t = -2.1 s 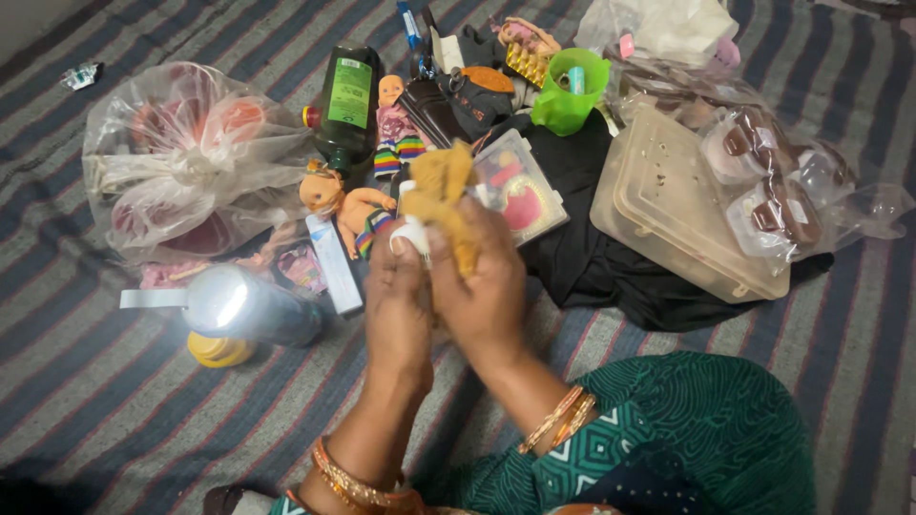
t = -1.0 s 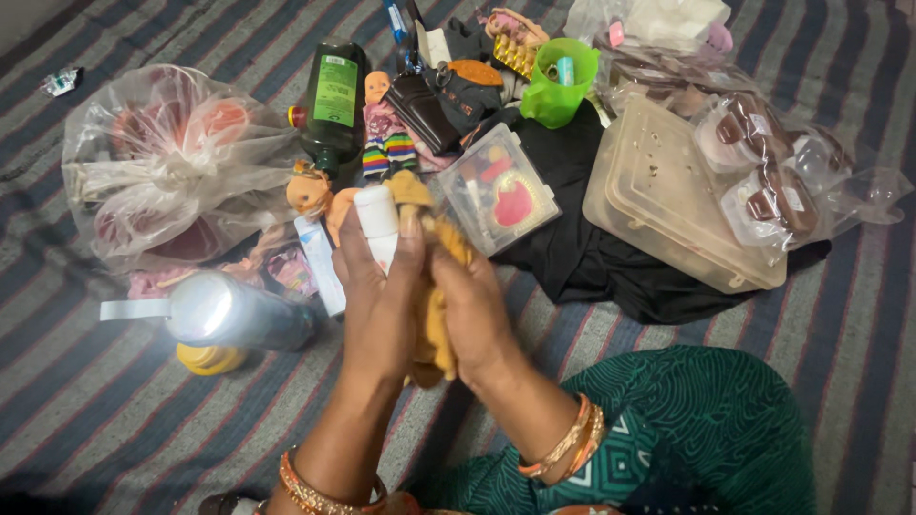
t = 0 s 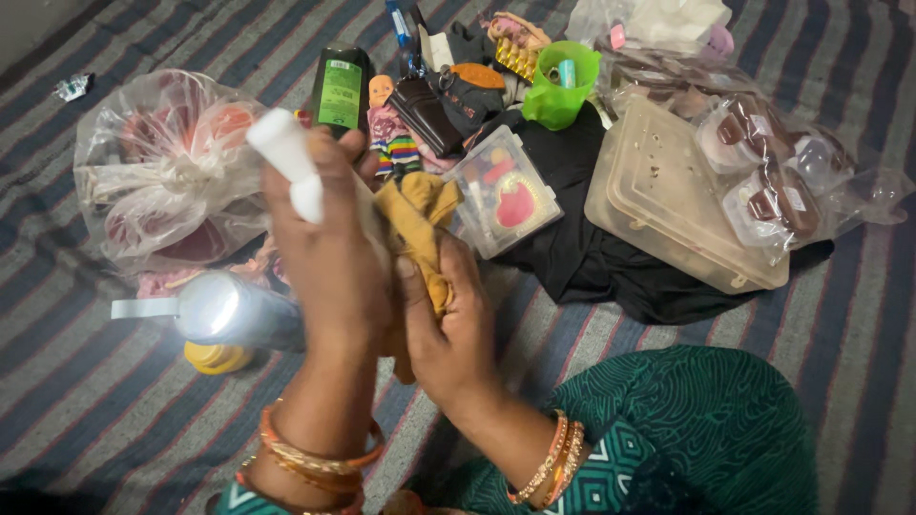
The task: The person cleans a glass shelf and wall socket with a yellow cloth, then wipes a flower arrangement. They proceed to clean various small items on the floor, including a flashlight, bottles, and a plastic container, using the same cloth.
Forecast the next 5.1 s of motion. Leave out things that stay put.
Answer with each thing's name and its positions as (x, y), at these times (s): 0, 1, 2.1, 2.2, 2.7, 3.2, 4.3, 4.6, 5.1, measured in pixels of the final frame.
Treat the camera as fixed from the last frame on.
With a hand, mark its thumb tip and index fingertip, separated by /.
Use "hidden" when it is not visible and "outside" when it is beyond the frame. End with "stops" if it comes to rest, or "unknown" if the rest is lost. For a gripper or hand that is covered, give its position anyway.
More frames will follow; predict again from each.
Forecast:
yellow cloth: (417, 229) (444, 278) (447, 271) (452, 278) (422, 256) (433, 258) (390, 258) (430, 242) (373, 217)
small white bottle: (301, 186) (358, 248) (423, 301) (429, 306) (408, 305) (407, 334) (326, 232) (372, 243) (313, 236)
left hand: (314, 147)/(314, 129) (407, 262)/(378, 227) (447, 342)/(451, 298) (453, 350)/(461, 306) (425, 340)/(410, 279) (440, 354)/(449, 323) (332, 221)/(362, 216) (384, 237)/(416, 221) (324, 233)/(345, 227)
right hand: (409, 261)/(412, 228) (432, 245)/(444, 224) (416, 244)/(426, 229) (423, 247)/(432, 235) (401, 260)/(417, 227) (415, 256)/(413, 210) (373, 279)/(371, 248) (420, 237)/(404, 210) (354, 268)/(364, 231)

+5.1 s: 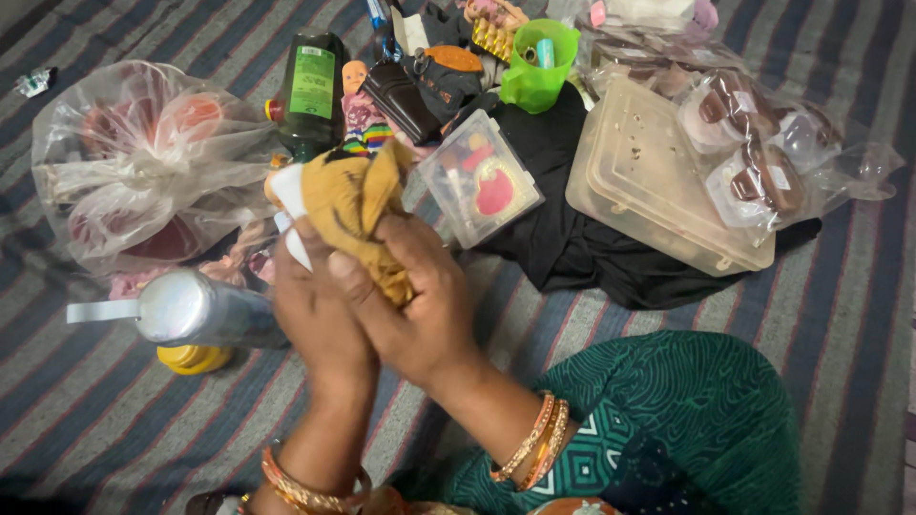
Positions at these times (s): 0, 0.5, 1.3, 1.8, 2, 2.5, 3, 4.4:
yellow cloth: (358, 207) (415, 247) (426, 199) (401, 209) (371, 172) outside outside (292, 218)
small white bottle: (296, 229) (364, 279) (379, 261) (340, 255) (283, 260) outside outside (157, 354)
left hand: (307, 225)/(331, 218) (294, 231)/(347, 246) (394, 249)/(403, 224) (343, 244)/(359, 210) (260, 256)/(305, 199) outside outside (318, 298)/(270, 183)
right hand: (338, 262)/(349, 222) (395, 204)/(386, 202) (423, 199)/(414, 181) (392, 255)/(404, 214) (354, 215)/(367, 184) outside outside (247, 130)/(248, 79)

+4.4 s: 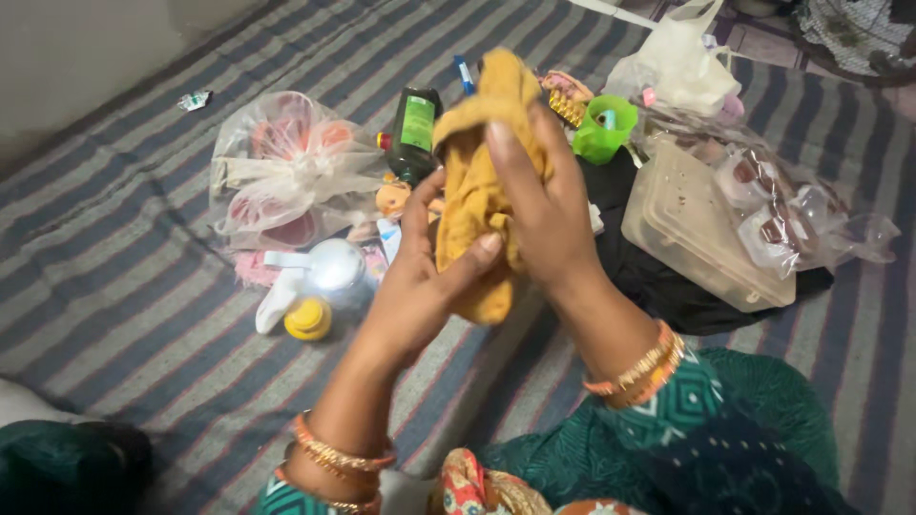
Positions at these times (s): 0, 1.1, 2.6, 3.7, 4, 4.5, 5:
yellow cloth: (482, 193) (525, 229) (568, 229) (524, 212) (516, 208) (500, 206) (524, 201)
small clear plastic box of trinkets: (593, 217) (593, 217) (543, 204) (502, 219) (535, 220) (518, 186) (530, 235)
left hand: (489, 243)/(449, 176) (482, 294)/(482, 253) (518, 227)/(492, 232) (471, 201)/(464, 220) (498, 213)/(473, 213) (462, 175)/(449, 183) (484, 218)/(458, 220)
right hand: (499, 138)/(484, 114) (518, 262)/(530, 210) (581, 221)/(607, 186) (525, 221)/(547, 185) (523, 204)/(520, 180) (483, 239)/(487, 207) (508, 224)/(517, 195)

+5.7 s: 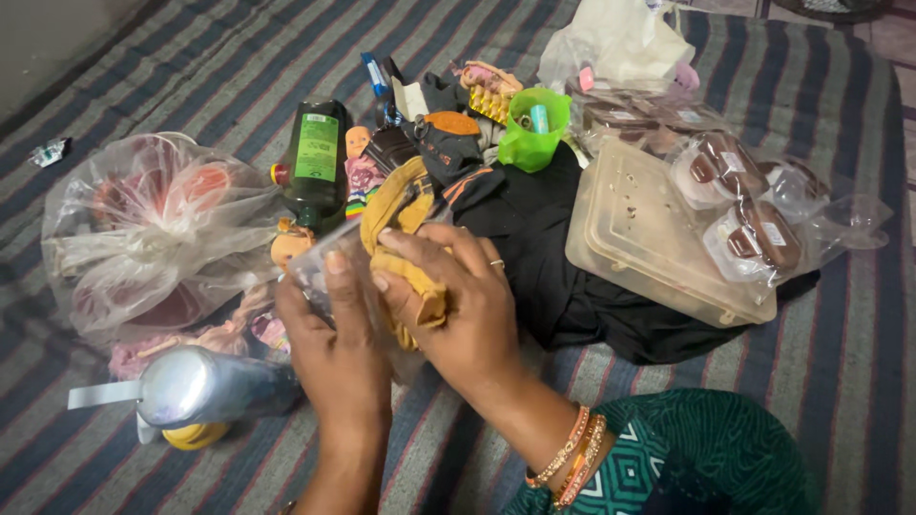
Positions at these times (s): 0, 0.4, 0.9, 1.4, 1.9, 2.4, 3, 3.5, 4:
yellow cloth: (401, 243) (392, 255) (357, 289) (434, 320) (435, 266) (440, 282) (451, 291) (436, 301) (438, 328)
small clear plastic box of trinkets: (355, 283) (313, 262) (303, 261) (345, 294) (359, 281) (381, 300) (368, 284) (373, 308) (378, 317)
left hand: (333, 260)/(324, 251) (235, 267)/(261, 275) (257, 270)/(272, 280) (349, 288)/(298, 266) (379, 321)/(318, 265) (389, 332)/(354, 271) (390, 320)/(336, 267) (393, 357)/(344, 310) (400, 352)/(351, 302)
right hand: (381, 281)/(391, 233) (377, 290)/(378, 251) (339, 338)/(335, 297) (415, 250)/(404, 246) (424, 238)/(425, 213) (417, 256)/(412, 234) (449, 215)/(431, 205) (409, 252)/(397, 234) (413, 276)/(411, 270)

